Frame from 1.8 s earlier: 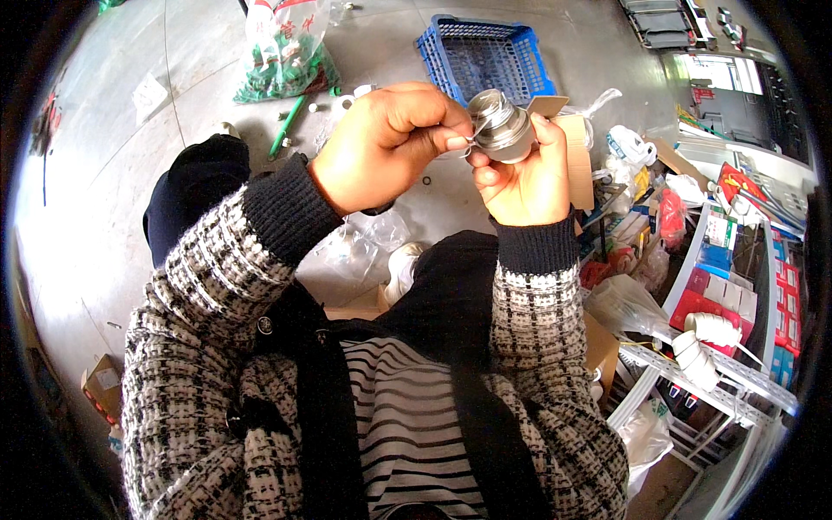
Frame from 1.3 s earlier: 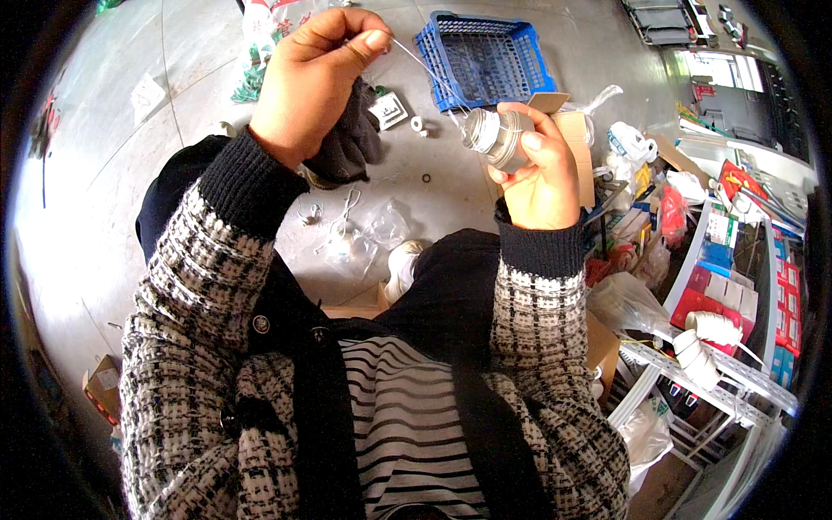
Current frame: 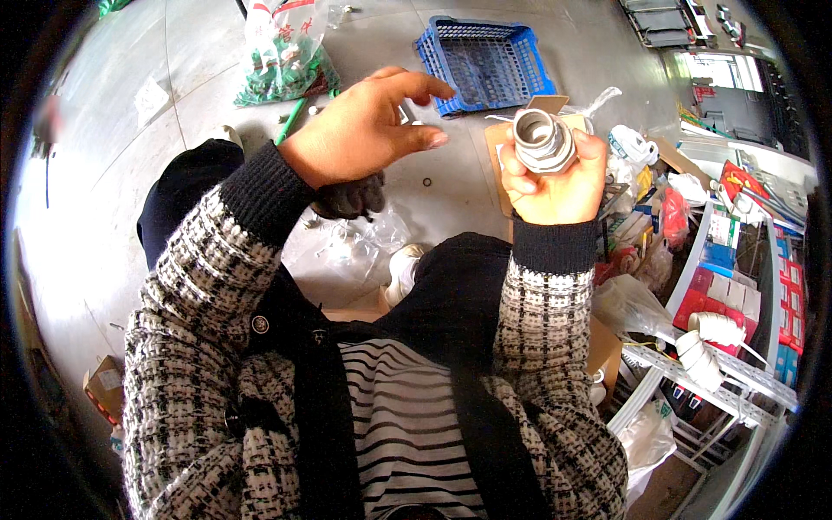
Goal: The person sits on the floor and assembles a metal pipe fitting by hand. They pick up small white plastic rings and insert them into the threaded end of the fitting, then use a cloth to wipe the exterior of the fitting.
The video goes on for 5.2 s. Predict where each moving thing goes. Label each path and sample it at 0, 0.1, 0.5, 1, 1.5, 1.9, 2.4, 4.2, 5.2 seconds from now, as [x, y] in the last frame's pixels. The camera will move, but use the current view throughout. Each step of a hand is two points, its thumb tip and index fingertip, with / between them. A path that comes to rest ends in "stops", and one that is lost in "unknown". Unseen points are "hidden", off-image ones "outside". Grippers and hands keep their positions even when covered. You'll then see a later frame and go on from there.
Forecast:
metal pipe union fitting: [542, 140] [534, 143] [512, 151] [515, 141] [511, 126] [493, 134] [495, 137] [492, 139] [514, 116]
dark gray cloth: [348, 198] [366, 201] [353, 194] [339, 186] [370, 188] [347, 93] [343, 90] [351, 183] [371, 211]
white thread seal tape: hidden hidden [473, 147] [440, 105] [488, 120] [469, 131] [472, 133] [453, 103] [482, 134]
left hand: [434, 137]/[448, 94] [454, 151]/[465, 105] [468, 145]/[473, 137] [422, 99]/[413, 98] [455, 122]/[460, 101] [457, 110]/[457, 103] [456, 153]/[462, 128] [421, 75]/[424, 85] [463, 136]/[466, 140]
right hand: [585, 129]/[527, 116] [572, 124]/[515, 115] [556, 138]/[483, 116] [563, 145]/[510, 104] [502, 154]/[525, 96] [470, 172]/[501, 102] [466, 181]/[503, 102] [484, 160]/[508, 143] [495, 154]/[547, 97]

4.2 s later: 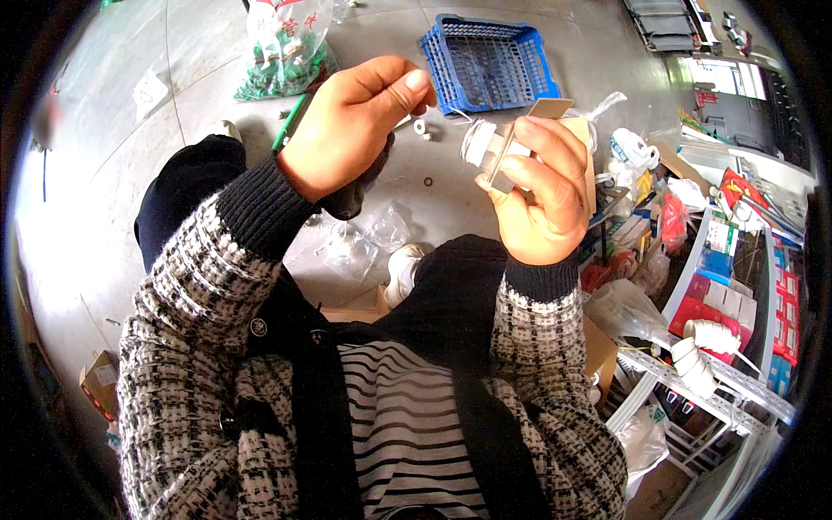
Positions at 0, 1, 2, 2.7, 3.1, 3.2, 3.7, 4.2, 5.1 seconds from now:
metal pipe union fitting: [494, 152] [517, 129] [543, 139] [525, 131] [517, 128] [513, 128] [503, 126] [468, 117] [480, 124]
dark gray cloth: [351, 192] [370, 223] [305, 125] [398, 205] [317, 115] [324, 129] [359, 206] [316, 116] [351, 209]
white thread seal tape: [455, 113] [484, 148] [365, 53] [478, 122] [494, 110] [491, 111] [484, 108] [461, 112] [467, 111]
left hand: [424, 84]/[426, 93] [465, 149]/[468, 153] outside/[307, 5] [450, 132]/[450, 116] [460, 115]/[461, 101] [461, 116]/[462, 104] [461, 112]/[460, 106] [438, 124]/[433, 117] [440, 120]/[439, 116]
right hand: [485, 172]/[510, 159] [497, 168]/[552, 109] [535, 159]/[572, 119] [508, 152]/[550, 111] [477, 156]/[543, 111] [475, 157]/[540, 112] [492, 151]/[512, 122] [480, 161]/[459, 145] [491, 155]/[480, 135]

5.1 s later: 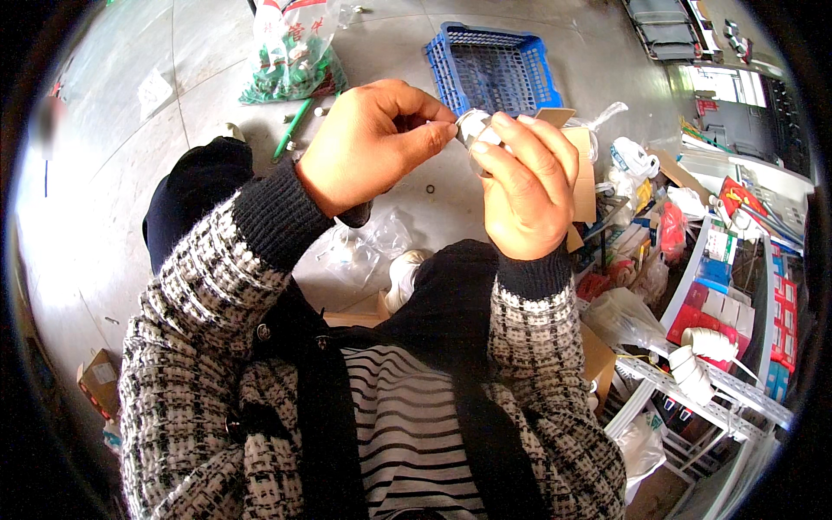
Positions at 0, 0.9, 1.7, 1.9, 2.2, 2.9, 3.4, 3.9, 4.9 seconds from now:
metal pipe union fitting: [480, 135] [493, 154] [525, 146] [511, 155] [542, 161] [523, 146] [504, 151] [502, 149] [547, 137]
dark gray cloth: [355, 214] [379, 209] [364, 195] [357, 168] [344, 152] [352, 106] [360, 69] [382, 216] [334, 187]
white thread seal tape: [468, 122] [454, 123] [480, 120] [447, 86] [410, 89] [511, 129] [491, 131] [480, 140] [472, 105]
left hand: [441, 131]/[441, 126] [435, 119]/[430, 128] [409, 116]/[415, 120] [385, 57]/[390, 68] [359, 39]/[357, 52] [449, 146]/[479, 101] [454, 140]/[472, 134] [473, 133]/[454, 129] [402, 80]/[395, 77]
right hand: [490, 165]/[480, 146] [478, 185]/[518, 152] [511, 170]/[547, 123] [503, 185]/[534, 126] [578, 184]/[556, 129] [548, 149]/[541, 129] [519, 152]/[515, 127] [497, 162]/[519, 132] [564, 153]/[568, 119]

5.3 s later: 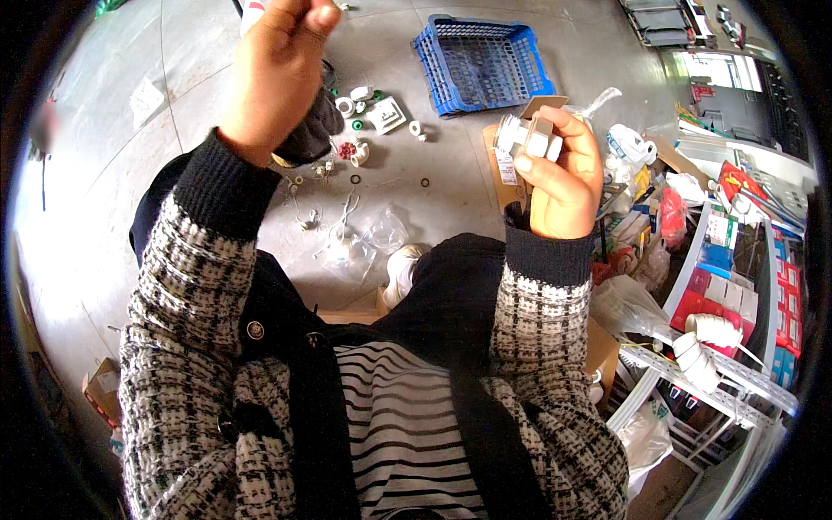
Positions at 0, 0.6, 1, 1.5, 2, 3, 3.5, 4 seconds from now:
metal pipe union fitting: [529, 138] [516, 140] [501, 137] [501, 131] [506, 127] [498, 134] [494, 132] [508, 130]
dark gray cloth: [312, 133] [351, 194] [354, 226] hidden hidden [347, 84] [324, 103] [312, 123]
white thread seal tape: [512, 134] [497, 130] [478, 125] [480, 119] [489, 108] [486, 108] [475, 112] [493, 109]
left hand: [323, 14]/[323, 23] [423, 120]/[423, 105] [464, 156]/[458, 124] [460, 141]/[453, 126] [454, 124]/[452, 116] [449, 127]/[450, 111] [438, 121]/[439, 108] [443, 115]/[442, 97]
right hand: [523, 158]/[543, 112] [505, 174]/[542, 112] [479, 178]/[521, 123] [488, 157]/[512, 99] [471, 156]/[526, 102] [472, 158]/[516, 113] [463, 160]/[512, 110] [476, 156]/[528, 106]

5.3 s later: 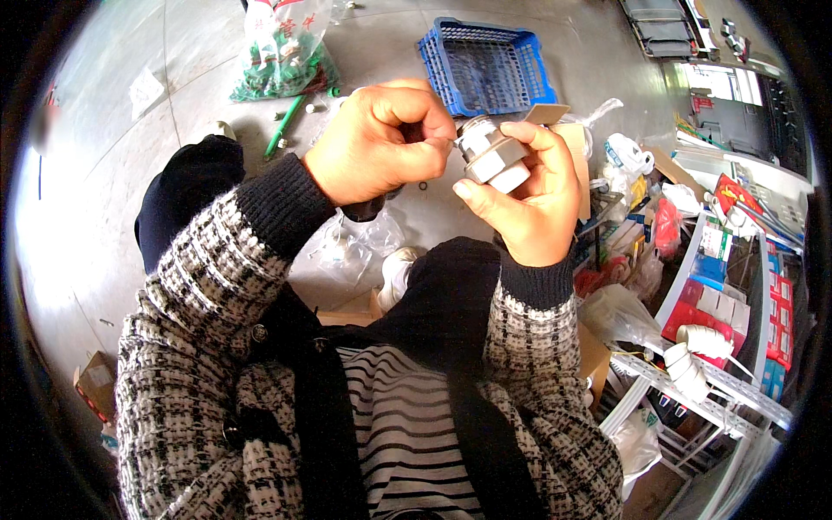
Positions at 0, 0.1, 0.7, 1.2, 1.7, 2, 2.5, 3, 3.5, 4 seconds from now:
metal pipe union fitting: [493, 155] [493, 157] [511, 155] [510, 144] [502, 146] [525, 152] [536, 141] [524, 142] [497, 142] [487, 142]
dark gray cloth: [365, 207] [363, 209] [383, 218] [370, 226] [331, 133] [369, 203] [343, 186] [326, 193] [343, 192] [365, 191]
white thread seal tape: [465, 140] [463, 144] [460, 159] [480, 134] [476, 136] [467, 141] [463, 112] [519, 129] [489, 126] [471, 128]
left hand: [436, 153]/[435, 151] [435, 157]/[433, 155] [431, 158]/[442, 159] [466, 151]/[468, 131] [454, 132]/[445, 134] [437, 116]/[431, 124] [414, 90]/[401, 97] [414, 128]/[404, 115] [460, 142]/[463, 112] [440, 99]/[436, 93]
right hand: [462, 189]/[503, 131] [464, 191]/[502, 130] [533, 166]/[512, 123] [517, 157]/[520, 118] [507, 156]/[509, 125] [556, 147]/[520, 129] [576, 135]/[518, 125] [562, 132]/[504, 127] [538, 127]/[476, 129] [496, 151]/[497, 127]

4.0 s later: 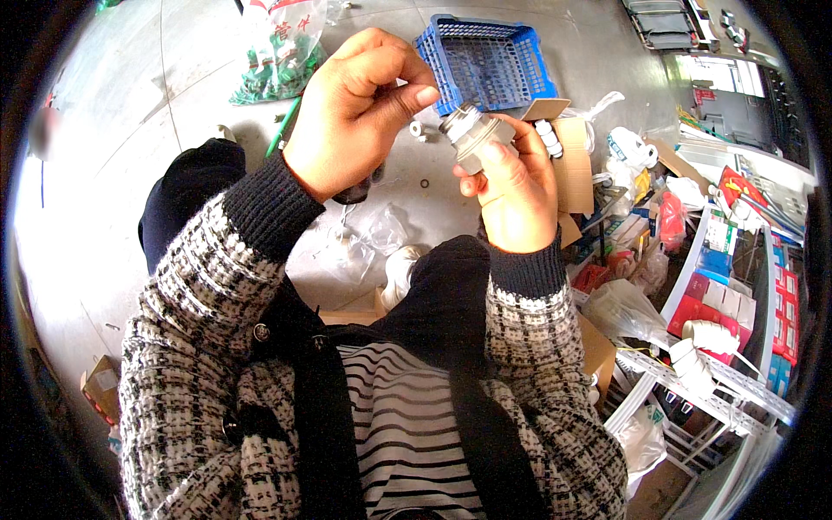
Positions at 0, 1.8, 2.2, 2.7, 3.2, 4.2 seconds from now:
metal pipe union fitting: [478, 138] [509, 129] [500, 140] [501, 163] [548, 134] [507, 143]
dark gray cloth: [356, 190] [369, 212] [321, 109] [342, 193] [321, 244] hidden
white thread seal tape: [462, 123] [498, 118] [479, 126] [450, 129] hidden hidden
left hand: [428, 96]/[423, 90] [463, 136]/[459, 121] [450, 142]/[446, 134] [415, 115]/[410, 116] [423, 227]/[421, 224] [426, 137]/[433, 92]
right hand: [487, 146]/[489, 122] [532, 147]/[526, 109] [500, 154]/[509, 111] [519, 193]/[514, 119] [590, 144]/[555, 112] [481, 173]/[533, 116]

